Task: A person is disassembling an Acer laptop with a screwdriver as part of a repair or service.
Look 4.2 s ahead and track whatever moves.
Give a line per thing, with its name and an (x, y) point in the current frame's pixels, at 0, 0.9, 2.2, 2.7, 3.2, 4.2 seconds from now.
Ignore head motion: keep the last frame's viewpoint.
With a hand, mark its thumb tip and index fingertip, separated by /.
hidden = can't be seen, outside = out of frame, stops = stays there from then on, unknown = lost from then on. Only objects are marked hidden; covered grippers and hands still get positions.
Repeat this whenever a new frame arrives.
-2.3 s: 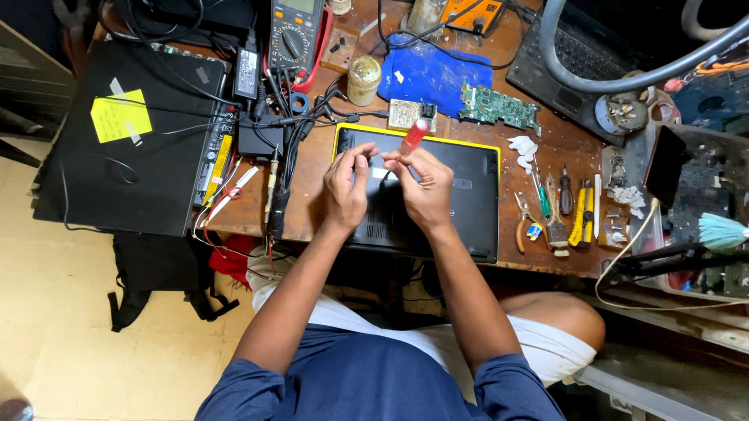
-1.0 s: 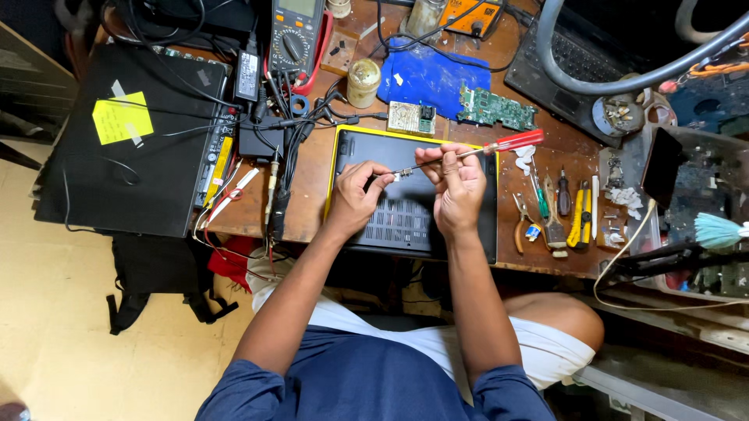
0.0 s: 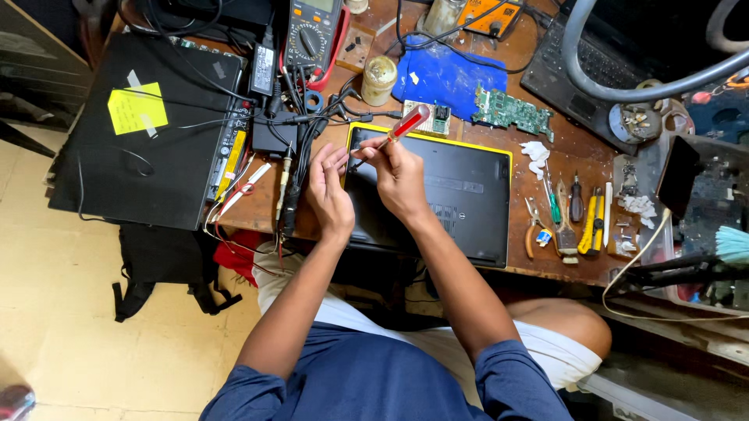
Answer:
red-handled screwdriver: (391, 137) hidden (355, 131) stops
left hand: (329, 163)/(332, 145) (351, 168)/(360, 168) (351, 162)/(362, 151) (354, 157)/(364, 157) (336, 152)/(349, 150) (320, 152)/(349, 142)
right hand: (368, 148)/(363, 145) (366, 115)/(343, 122) (375, 94)/(338, 122) (387, 108)/(333, 112) (343, 147)/(339, 140) (347, 149)/(338, 147)

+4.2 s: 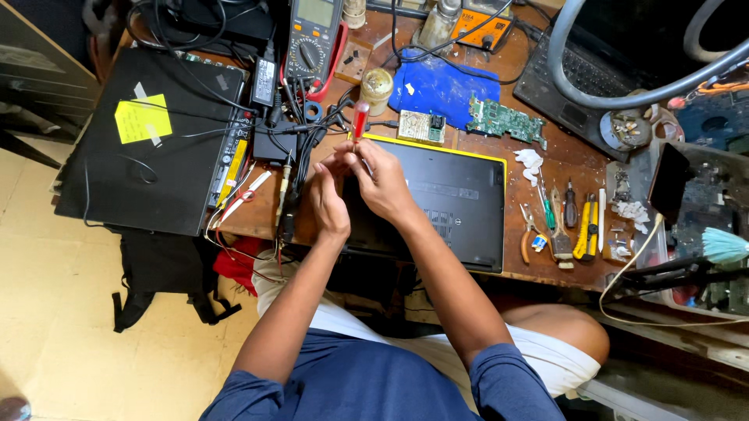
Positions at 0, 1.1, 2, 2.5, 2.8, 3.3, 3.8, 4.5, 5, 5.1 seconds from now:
red-handled screwdriver: (357, 134) (440, 149) (363, 95) (353, 95) (353, 81) (365, 78) (370, 74) (376, 85) stops
left hand: (320, 158)/(347, 149) (369, 169)/(376, 163) (365, 128)/(362, 117) (358, 133)/(363, 144) (362, 121)/(364, 131) (365, 126)/(369, 121) (361, 128)/(367, 122) (357, 116)/(354, 107) (319, 124)/(341, 107) (320, 123)/(342, 107)
right hand: (346, 156)/(337, 153) (417, 151)/(405, 145) (352, 112)/(342, 104) (351, 84)/(363, 104) (359, 55)/(353, 59) (379, 58)/(359, 60) (376, 64)/(367, 60) (360, 103)/(355, 97) (367, 101)/(355, 97) (355, 106)/(357, 99)

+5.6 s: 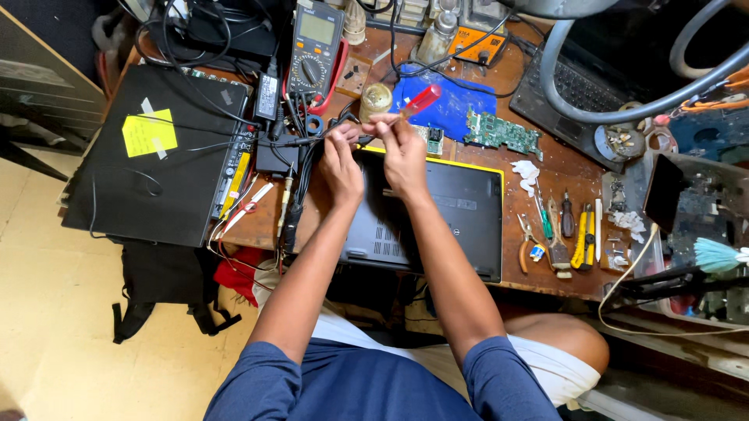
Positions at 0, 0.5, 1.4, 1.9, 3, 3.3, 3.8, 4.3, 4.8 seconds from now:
red-handled screwdriver: (398, 117) (474, 151) (444, 121) (413, 119) (409, 120) (404, 116) (414, 119) stops
left hand: (331, 134)/(348, 126) (391, 152)/(389, 165) (382, 166)/(393, 143) (386, 166)/(395, 152) (398, 150)/(397, 148) stops
right hand: (376, 125)/(366, 120) (454, 144)/(448, 137) (426, 126)/(421, 123) (394, 131)/(395, 133) (422, 81)/(414, 107) (410, 81)/(397, 89) (459, 90)/(407, 93) (440, 90)/(413, 86) (443, 105)/(415, 99)

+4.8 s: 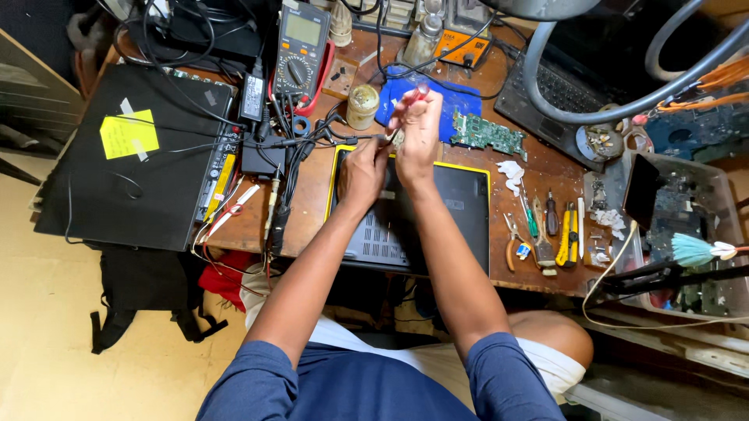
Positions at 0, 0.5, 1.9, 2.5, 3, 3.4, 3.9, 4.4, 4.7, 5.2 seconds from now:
red-handled screwdriver: (400, 118) (395, 122) (463, 141) (462, 147) (464, 135) (479, 138) (472, 129) (472, 122) (474, 129) (479, 129)
left hand: (389, 147)/(390, 147) (387, 149)/(386, 154) (384, 148)/(386, 148) (385, 146)/(394, 153) (399, 170)/(402, 155) (409, 177)/(415, 163) (431, 171)/(440, 150) (452, 155)/(448, 162) (448, 159)/(452, 161) (451, 149)/(446, 146)
right hand: (432, 105)/(404, 99) (381, 131)/(382, 125) (445, 135)/(442, 126) (441, 139)/(439, 137) (446, 136)/(439, 140) (457, 139)/(451, 144) (450, 138)/(454, 141) (463, 108)/(467, 99) (487, 109)/(473, 136) (463, 131)/(449, 130)

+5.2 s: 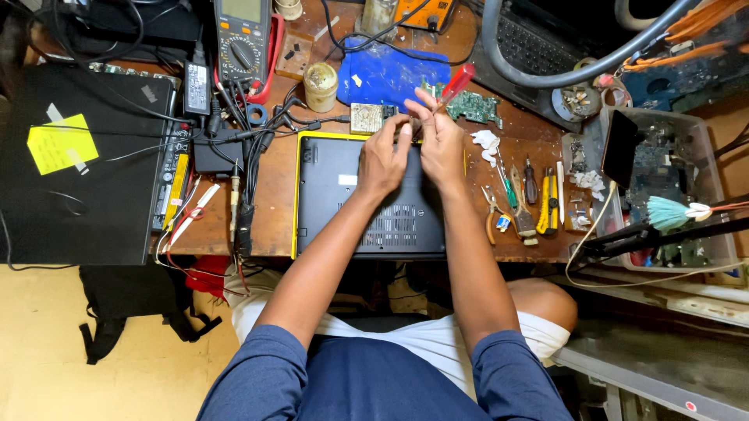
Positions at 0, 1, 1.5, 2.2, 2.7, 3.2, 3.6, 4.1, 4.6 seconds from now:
red-handled screwdriver: (441, 102) (454, 118) (494, 170) (485, 155) (485, 154) (547, 140) (554, 136) (547, 124) (519, 128)
silver Acer laptop with black underside: (377, 196) (377, 196) (377, 196) (387, 201) (387, 198) (401, 176) (408, 165) (408, 139) (403, 130)
left hand: (414, 126)/(409, 123) (394, 128)/(399, 124) (409, 172)/(409, 175) (314, 169)/(300, 160) (314, 169)/(302, 175) (290, 145)/(283, 139) (300, 127)/(315, 128) (307, 102)/(316, 97) (257, 92)/(308, 76)
right hand: (424, 106)/(410, 105) (436, 123)/(422, 121) (482, 166)/(476, 158) (479, 175)/(472, 174) (462, 177)/(467, 177) (505, 162)/(508, 161) (513, 151)/(516, 153) (509, 136)/(513, 133) (526, 123)/(498, 117)

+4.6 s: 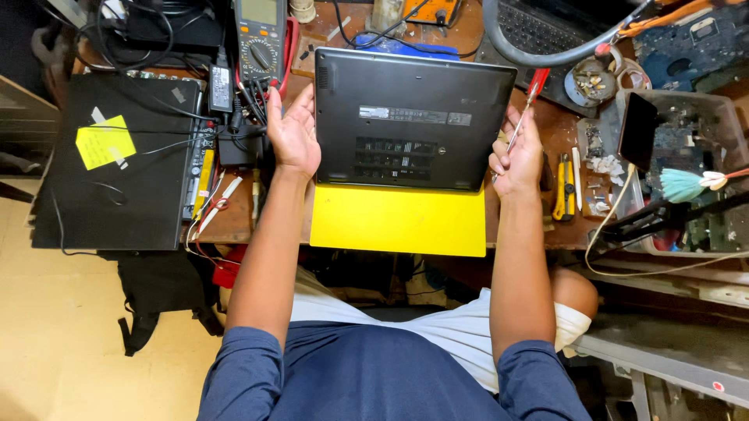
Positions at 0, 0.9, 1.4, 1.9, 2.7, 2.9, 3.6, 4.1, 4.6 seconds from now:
red-handled screwdriver: (524, 113) (533, 115) (502, 163) hidden hidden hidden (499, 172) stops
silver Acer laptop with black underside: (408, 120) (409, 127) (409, 124) (412, 136) (421, 156) (413, 177) stops
left hand: (271, 90)/(318, 74) (273, 97)/(323, 78) (274, 96)/(323, 79) (295, 95)/(305, 92) (306, 90)/(326, 103) (312, 65)/(325, 86) (468, 204)/(476, 202) (464, 208)/(472, 202) (465, 210)/(472, 204)
right hand: (530, 107)/(503, 104) (546, 120)/(510, 110) (495, 189)/(500, 171) (503, 157)/(516, 145) (523, 170)/(548, 167) (515, 241)/(540, 254) (531, 257)/(534, 259) (532, 260)/(535, 258) (534, 263)/(535, 259)

